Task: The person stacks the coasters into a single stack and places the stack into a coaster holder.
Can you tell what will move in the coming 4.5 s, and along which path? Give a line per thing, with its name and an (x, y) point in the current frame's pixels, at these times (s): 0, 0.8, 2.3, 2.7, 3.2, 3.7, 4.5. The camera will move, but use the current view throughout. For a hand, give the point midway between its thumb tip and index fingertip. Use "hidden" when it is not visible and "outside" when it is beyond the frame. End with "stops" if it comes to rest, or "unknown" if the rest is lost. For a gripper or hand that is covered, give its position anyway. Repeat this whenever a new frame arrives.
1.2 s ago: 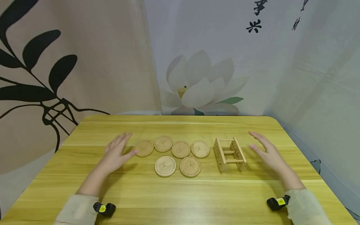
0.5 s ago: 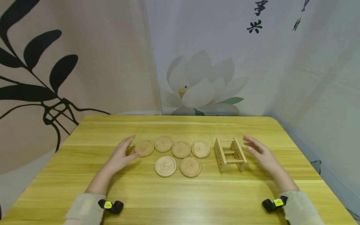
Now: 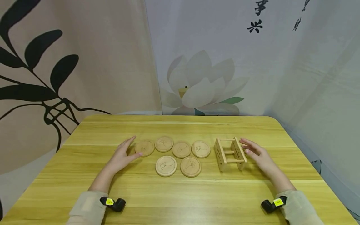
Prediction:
round wooden coaster: (145, 148) (145, 148) (145, 148) (145, 148) (145, 146) (146, 146) (156, 149)

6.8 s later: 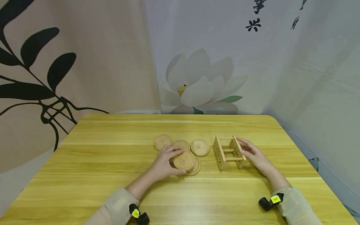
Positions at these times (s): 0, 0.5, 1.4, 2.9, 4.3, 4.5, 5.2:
left hand: (182, 161) (185, 162) (187, 163) (182, 162) (164, 164) stops

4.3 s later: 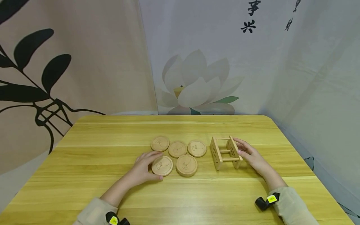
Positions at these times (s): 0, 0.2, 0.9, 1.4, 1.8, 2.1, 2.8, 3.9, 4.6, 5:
pale round wooden coaster: (163, 166) (163, 166) (162, 166) (162, 166) (162, 165) (162, 163) (168, 162) (179, 162) (185, 162) (187, 162)
left hand: (160, 165) (160, 166) (160, 166) (160, 165) (160, 165) (160, 163) (166, 163) (177, 163) (182, 163) (184, 163)

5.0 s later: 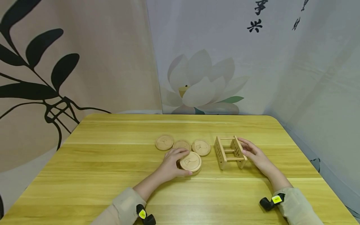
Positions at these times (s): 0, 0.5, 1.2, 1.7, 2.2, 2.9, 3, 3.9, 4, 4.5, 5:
left hand: (188, 161) (188, 162) (188, 162) (185, 157) (178, 150) (170, 144) (170, 144) (164, 140) stops

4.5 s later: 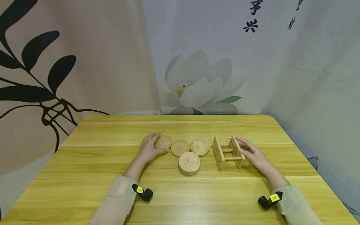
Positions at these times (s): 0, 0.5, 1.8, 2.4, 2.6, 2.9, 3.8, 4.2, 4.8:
round wooden coaster: (163, 142) (163, 143) (163, 141) (165, 140) (167, 142) (169, 143) (178, 148) (181, 150) (184, 153)
left hand: (162, 141) (162, 142) (162, 140) (164, 139) (166, 140) (169, 141) (177, 147) (180, 149) (184, 153)

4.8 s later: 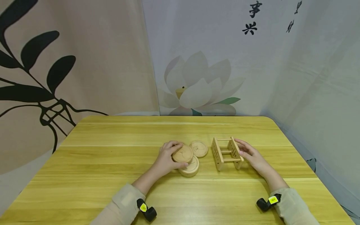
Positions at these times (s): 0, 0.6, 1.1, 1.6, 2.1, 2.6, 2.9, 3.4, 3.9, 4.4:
round wooden coaster: (183, 154) (186, 157) (188, 160) stops
left hand: (182, 154) (186, 157) (187, 159) (188, 161) (188, 162) (188, 162) (188, 162) (188, 159) (181, 151) (174, 146)

